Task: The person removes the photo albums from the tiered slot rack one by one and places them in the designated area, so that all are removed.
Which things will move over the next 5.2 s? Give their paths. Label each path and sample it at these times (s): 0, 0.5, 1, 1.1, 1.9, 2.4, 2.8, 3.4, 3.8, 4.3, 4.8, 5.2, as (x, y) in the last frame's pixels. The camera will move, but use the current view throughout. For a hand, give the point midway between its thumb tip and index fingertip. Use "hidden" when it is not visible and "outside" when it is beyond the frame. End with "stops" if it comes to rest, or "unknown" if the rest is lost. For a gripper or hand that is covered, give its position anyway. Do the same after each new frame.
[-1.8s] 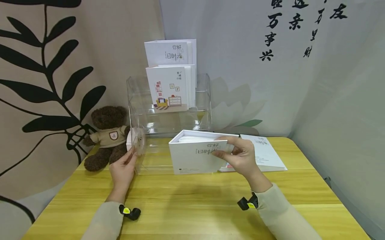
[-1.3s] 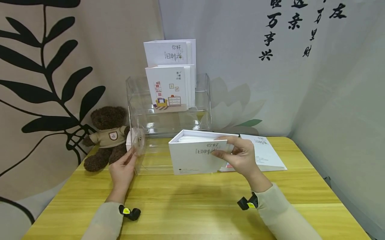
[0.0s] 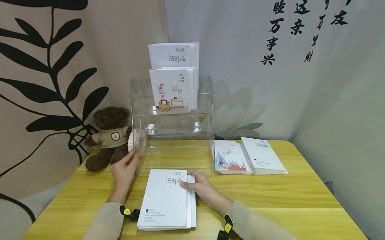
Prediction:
right hand: (177, 179) (178, 178) (177, 181) (177, 181) (177, 183) (181, 175) (178, 179) (181, 177) (181, 177) (181, 172) (187, 104) (187, 71)

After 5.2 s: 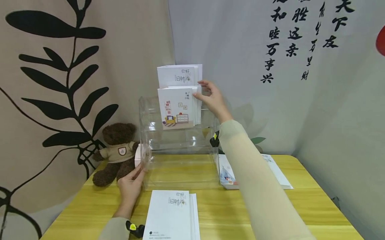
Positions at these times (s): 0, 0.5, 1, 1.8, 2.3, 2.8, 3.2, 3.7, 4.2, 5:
photo album with living room illustration: (179, 107) (179, 107) (178, 107) (166, 105) (171, 118) (181, 134) (182, 137) (183, 136) (185, 139) (193, 139)
right hand: (193, 88) (186, 92) (184, 94) (178, 96) (185, 109) (197, 128) (200, 130) (202, 128) (204, 129) (213, 129)

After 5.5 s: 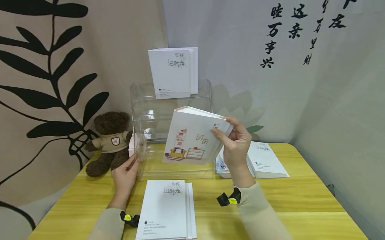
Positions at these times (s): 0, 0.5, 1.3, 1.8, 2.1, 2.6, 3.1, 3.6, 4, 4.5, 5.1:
photo album with living room illustration: (194, 137) (202, 150) (213, 161) (212, 174) (213, 182) (213, 184) (212, 185) (210, 189) (218, 198) (215, 203) (215, 203)
right hand: (213, 125) (217, 134) (225, 143) (222, 155) (220, 161) (220, 163) (220, 162) (219, 166) (222, 174) (219, 179) (219, 180)

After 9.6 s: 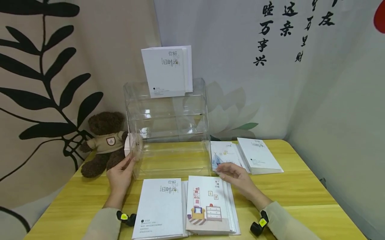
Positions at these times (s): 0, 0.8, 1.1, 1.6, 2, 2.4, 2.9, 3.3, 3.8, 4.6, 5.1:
white photo album with Chinese lettering: (167, 71) (167, 71) (167, 71) (167, 71) (167, 71) (166, 72) (165, 74) (166, 74) (162, 74) (165, 82) (193, 124)
right hand: (216, 171) (210, 122) (201, 94) (190, 64) (175, 53) (170, 55) (169, 57) (172, 57) (165, 59) (181, 78) (211, 124)

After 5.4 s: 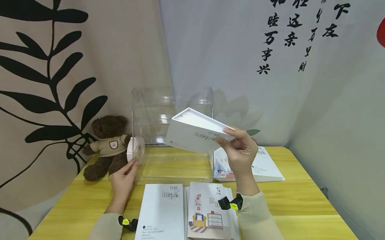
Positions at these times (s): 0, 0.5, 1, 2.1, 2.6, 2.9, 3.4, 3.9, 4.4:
white photo album with Chinese lettering: (197, 135) (206, 133) (208, 133) (235, 148) (245, 161) (252, 173) (256, 185) (258, 187) (259, 190)
right hand: (217, 135) (225, 133) (227, 131) (254, 139) (262, 148) (267, 156) (269, 164) (269, 165) (267, 167)

